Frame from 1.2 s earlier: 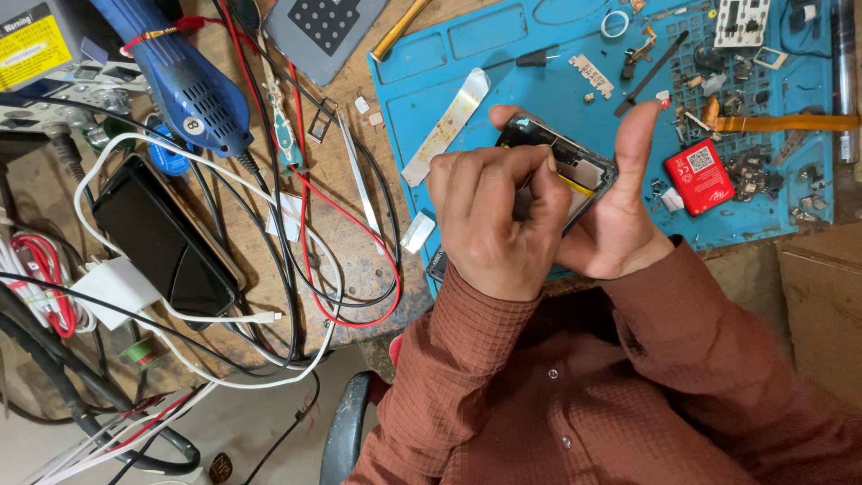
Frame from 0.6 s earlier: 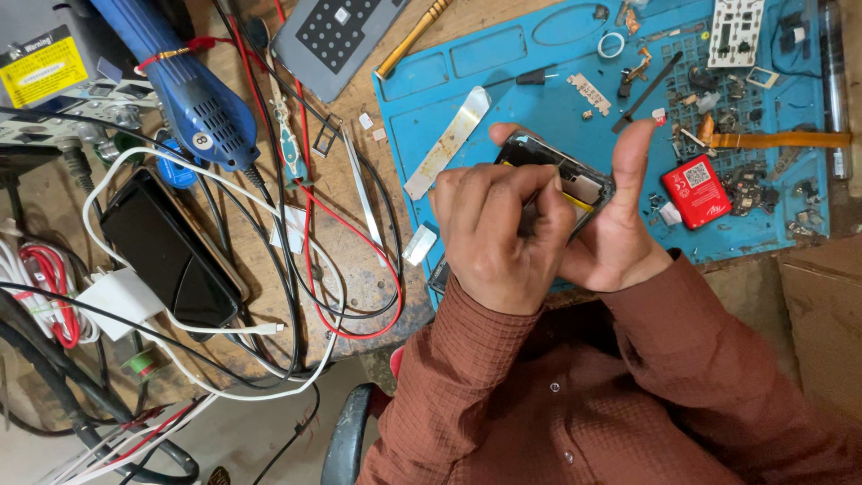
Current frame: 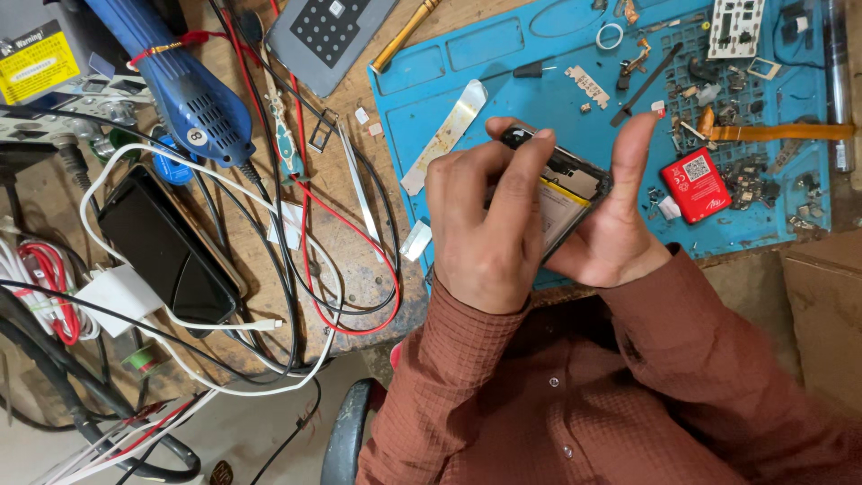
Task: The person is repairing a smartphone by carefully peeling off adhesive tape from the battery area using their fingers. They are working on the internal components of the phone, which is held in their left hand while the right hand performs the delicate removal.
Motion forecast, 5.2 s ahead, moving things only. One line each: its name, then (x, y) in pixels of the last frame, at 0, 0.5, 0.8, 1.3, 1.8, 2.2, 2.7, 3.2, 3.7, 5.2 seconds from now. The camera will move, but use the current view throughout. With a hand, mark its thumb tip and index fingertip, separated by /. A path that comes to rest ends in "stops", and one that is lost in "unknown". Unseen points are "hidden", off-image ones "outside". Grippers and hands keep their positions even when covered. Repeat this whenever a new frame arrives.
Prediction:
opened smartphone with exposed battery: (531, 213) (530, 223) (526, 225) (520, 226) (522, 227) (524, 229) (523, 229) (521, 226) (518, 229) (523, 220)
left hand: (528, 180)/(540, 133) (534, 178)/(545, 136) (545, 223)/(563, 159) (481, 125)/(480, 92) (544, 176)/(546, 151) (544, 218)/(565, 154) (517, 193)/(545, 154) (454, 153)/(463, 129) (387, 202)/(365, 173) (549, 179)/(541, 168)
right hand: (667, 103)/(494, 133) (663, 113)/(493, 130) (667, 113)/(489, 137) (656, 120)/(481, 136) (657, 116)/(478, 147) (657, 110)/(485, 137) (650, 115)/(492, 137) (657, 109)/(487, 140) (654, 113)/(487, 141) (653, 109)/(502, 152)

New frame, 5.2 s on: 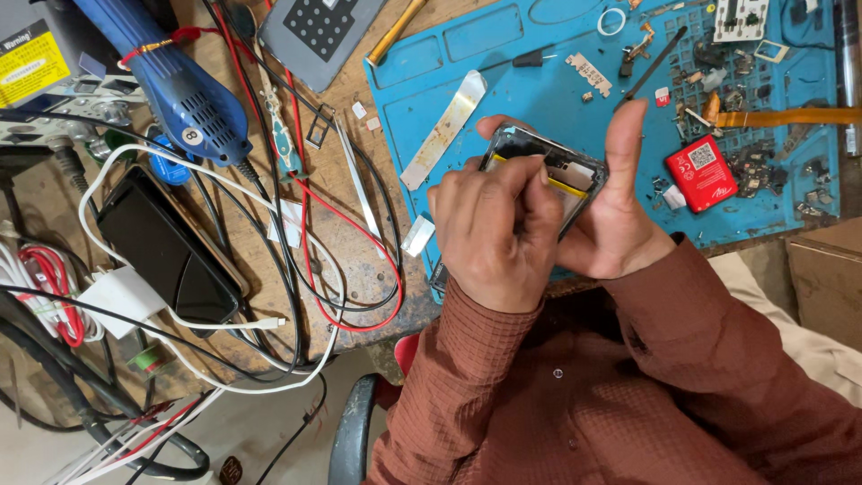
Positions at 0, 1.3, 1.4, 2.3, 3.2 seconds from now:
left hand: (544, 173)/(536, 162) (567, 187)/(564, 177) (567, 189)/(563, 178) (576, 189)/(570, 172) (568, 190)/(568, 171)

